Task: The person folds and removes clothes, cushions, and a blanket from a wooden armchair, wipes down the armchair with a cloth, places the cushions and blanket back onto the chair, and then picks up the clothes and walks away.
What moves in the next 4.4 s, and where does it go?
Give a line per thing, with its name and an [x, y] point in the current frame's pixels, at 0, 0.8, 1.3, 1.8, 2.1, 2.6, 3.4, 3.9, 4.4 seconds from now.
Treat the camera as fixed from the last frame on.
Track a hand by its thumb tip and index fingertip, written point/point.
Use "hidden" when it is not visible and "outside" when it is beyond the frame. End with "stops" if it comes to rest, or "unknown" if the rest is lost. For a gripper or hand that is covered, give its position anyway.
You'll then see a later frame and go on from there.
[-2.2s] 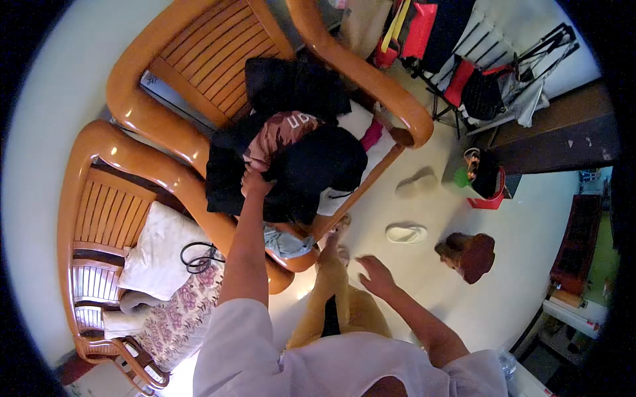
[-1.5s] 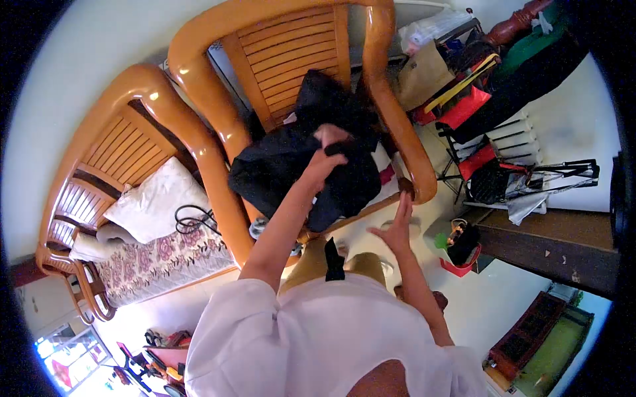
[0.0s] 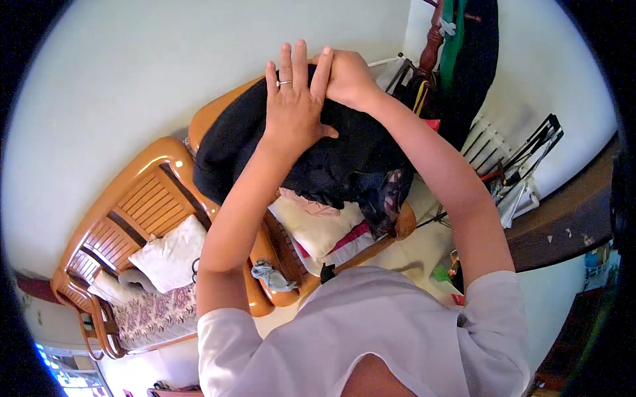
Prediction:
black jacket with brown lettered stripe: [318, 149] [331, 127] [351, 124] [341, 110] [318, 109] [326, 161] [326, 180] [314, 175] [340, 191]
left hand: [330, 120]/[329, 44] [324, 73]/[302, 49] [327, 62]/[309, 56] [299, 62]/[295, 42] [253, 71]/[244, 51] [280, 124]/[268, 114] [178, 181]/[185, 177] [227, 160]/[229, 147] [337, 163]/[322, 136]
right hand: [318, 77]/[314, 65] [404, 156]/[403, 154] [403, 58]/[388, 50] [406, 82]/[385, 63] [394, 180]/[406, 163] [441, 166]/[430, 163] [408, 128]/[406, 128] [392, 138]/[390, 142] [362, 164]/[360, 159]

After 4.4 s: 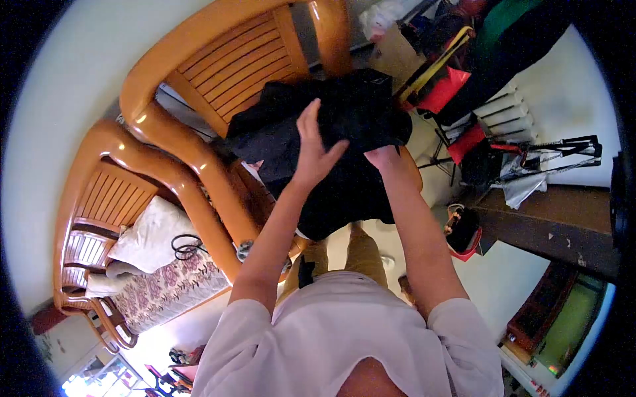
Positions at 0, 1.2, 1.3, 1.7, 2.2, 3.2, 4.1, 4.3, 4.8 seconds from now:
black jacket with brown lettered stripe: [338, 159] [330, 159] [333, 164] [338, 187] [323, 158] [316, 162] [343, 147] [334, 152] [190, 181]
left hand: [341, 141]/[319, 101] [307, 211]/[286, 205] [309, 215]/[287, 205] [275, 236]/[283, 234] [271, 173]/[249, 177] [277, 206]/[280, 202] [356, 177]/[326, 159] [325, 179]/[304, 171] [184, 243]/[177, 231]
right hand: [370, 124]/[365, 114] [396, 216]/[395, 216] [402, 220]/[399, 217] [437, 187]/[428, 182] [382, 116]/[374, 112] [316, 154]/[325, 142] [381, 137]/[379, 126] [378, 153]/[379, 143] [224, 224]/[222, 211]

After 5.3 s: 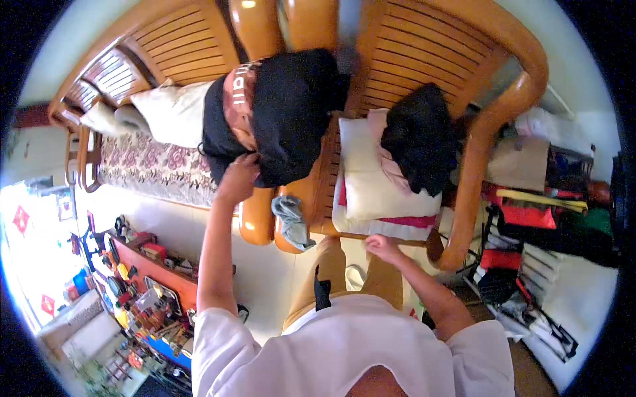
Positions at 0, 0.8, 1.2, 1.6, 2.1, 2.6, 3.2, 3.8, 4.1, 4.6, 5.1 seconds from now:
black jacket with brown lettered stripe: [273, 117] [296, 123] stops
black puffer jacket: [419, 137] [419, 137] [436, 156] [511, 183] [431, 271] [270, 94] [264, 102] [274, 98] [277, 104] [253, 108] [200, 221]
left hand: [252, 174]/[257, 168] [315, 154]/[316, 119] [308, 163]/[315, 122] [419, 237]/[404, 178] [431, 300]/[443, 245] [274, 116]/[283, 102] [291, 129]/[292, 120] [282, 109]/[285, 118] [284, 120]/[281, 120] [279, 128]/[285, 122] [209, 250]/[212, 234]
right hand: [365, 247]/[365, 240] [427, 119]/[424, 88] [460, 160]/[472, 141] [537, 225]/[561, 208] [452, 245]/[474, 194] [339, 109]/[329, 62] [304, 104]/[285, 67] [356, 187]/[349, 170] [396, 240]/[393, 231] [301, 115]/[298, 85] [269, 256]/[248, 246]

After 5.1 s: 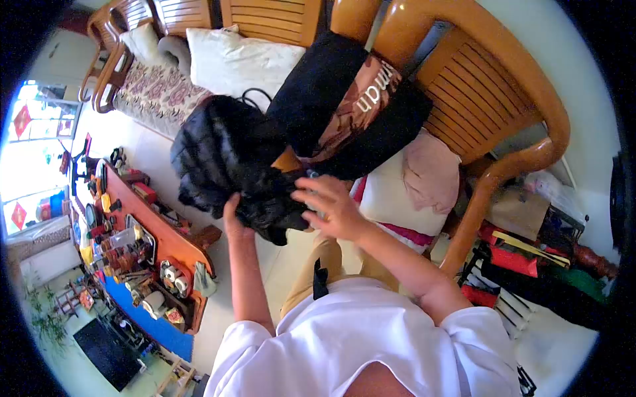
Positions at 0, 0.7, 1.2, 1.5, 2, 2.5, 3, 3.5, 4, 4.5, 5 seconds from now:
black jacket with brown lettered stripe: [348, 107] [329, 104] [355, 71] [348, 80] [344, 73] [352, 88] [348, 93] [342, 94] stops
black puffer jacket: [234, 164] [232, 210] [321, 176] [381, 172] [343, 153] [311, 139] hidden hidden hidden hidden hidden
left hand: [236, 195]/[241, 181] [230, 229]/[235, 218] [329, 226]/[320, 205] [336, 179]/[331, 156] [360, 85]/[357, 76] [304, 139]/[291, 122] [312, 122]/[313, 113] [353, 100]/[328, 62] [338, 117]/[326, 74] [340, 123]/[327, 75] [362, 140]/[359, 114]
right hand: [309, 214]/[297, 196] [351, 130]/[339, 115] [374, 25]/[362, 12] [369, 33]/[359, 22] [368, 100]/[350, 88] [359, 118]/[352, 104] [340, 123]/[331, 110] [376, 111]/[394, 70] [363, 106]/[372, 69] [417, 158]/[421, 150] [433, 181]/[435, 177]

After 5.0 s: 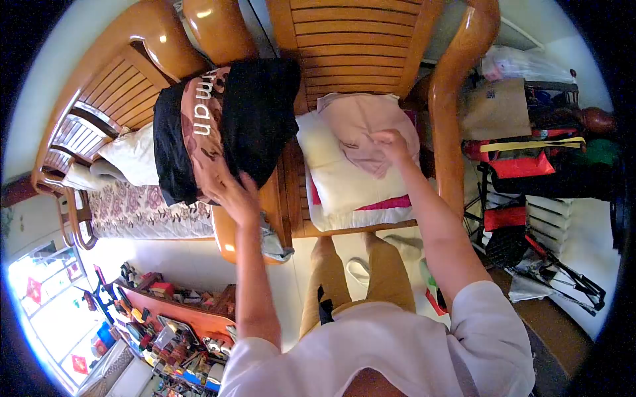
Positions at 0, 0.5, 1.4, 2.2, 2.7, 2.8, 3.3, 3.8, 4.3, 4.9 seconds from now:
pale pink garment: [370, 129] [371, 131] [216, 127] [232, 122] [301, 137] stops
cream square cushion: [353, 174] [353, 174] [353, 174] [388, 163] [426, 34] [314, 31] [210, 107] [214, 112] stops
folded pink, red and white blanket: [366, 211] [366, 211] [366, 211] [366, 211] [366, 211] [366, 211] [366, 211] [366, 211] [357, 169] [363, 174]
left hand: [247, 171]/[217, 157] [354, 223]/[340, 203] [174, 162]/[170, 141] [207, 130]/[176, 132] [185, 162]/[161, 164] [147, 193]/[149, 176] [212, 176]/[173, 180] [278, 210]/[261, 203] [328, 179]/[297, 180] [350, 213]/[337, 203]
right hand: [373, 142]/[374, 135] [369, 148]/[364, 144] [385, 204]/[383, 198] [418, 179]/[420, 172] [547, 147]/[523, 100] [508, 84]/[474, 46] [292, 95]/[294, 87] [411, 209]/[414, 202] [399, 180]/[417, 170] [398, 192]/[409, 177]

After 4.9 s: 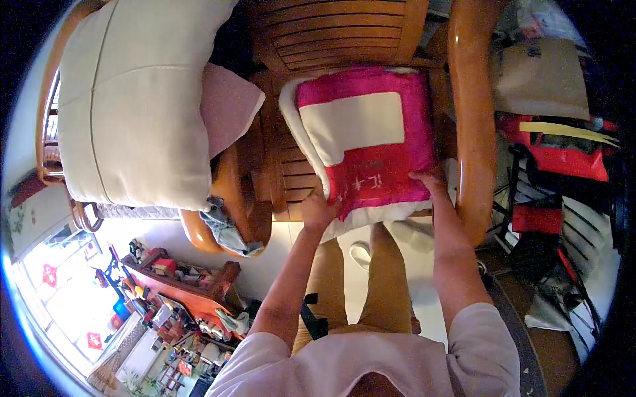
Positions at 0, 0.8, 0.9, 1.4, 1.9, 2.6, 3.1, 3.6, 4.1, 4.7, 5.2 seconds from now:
folded pink, red and white blanket: [363, 147] hidden hidden [79, 96] [102, 89] [134, 137] stops
blue-grey wiping cloth: [229, 228] [229, 228] [229, 228] [229, 228] [229, 228] [214, 216] [326, 183] [271, 124] [254, 95] [352, 134] [261, 169]
right hand: [407, 173]/[424, 153] [345, 300]/[456, 13] [43, 148]/[121, 2] [110, 110]/[146, 60] [137, 96]/[183, 38] [457, 128]/[478, 103] stops

